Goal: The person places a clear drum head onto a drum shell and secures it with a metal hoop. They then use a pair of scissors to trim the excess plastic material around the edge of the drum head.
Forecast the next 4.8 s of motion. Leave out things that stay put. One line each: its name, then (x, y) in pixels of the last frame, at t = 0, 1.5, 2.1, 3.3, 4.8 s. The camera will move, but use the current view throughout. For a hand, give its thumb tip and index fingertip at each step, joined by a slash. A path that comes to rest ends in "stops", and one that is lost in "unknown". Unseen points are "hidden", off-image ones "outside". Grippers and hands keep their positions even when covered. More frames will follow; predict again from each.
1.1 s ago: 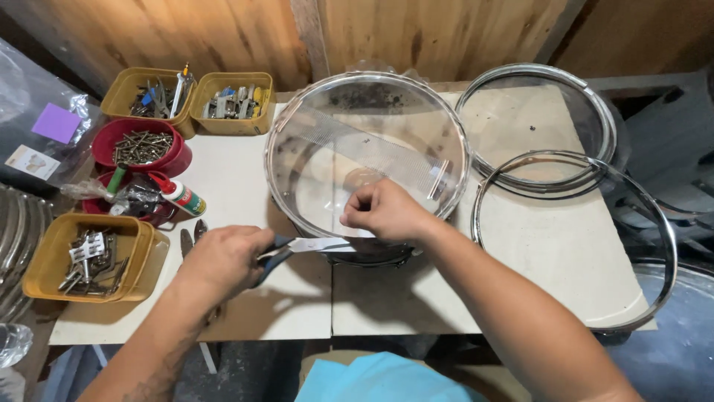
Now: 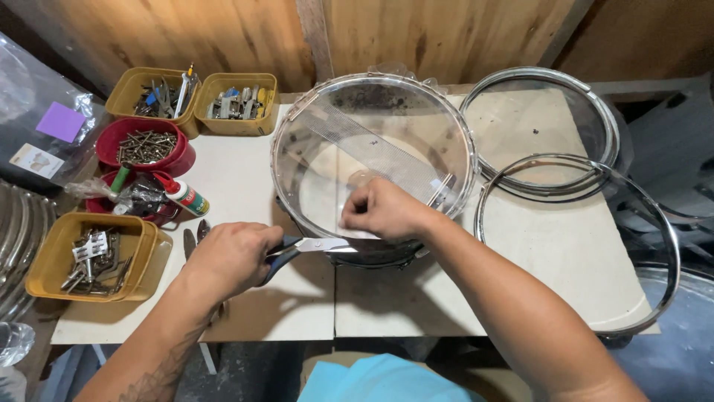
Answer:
right hand: (343, 221)/(348, 224) (346, 245)/(353, 240) (348, 226)/(354, 226) (343, 241)/(351, 240) (340, 252)/(345, 234)

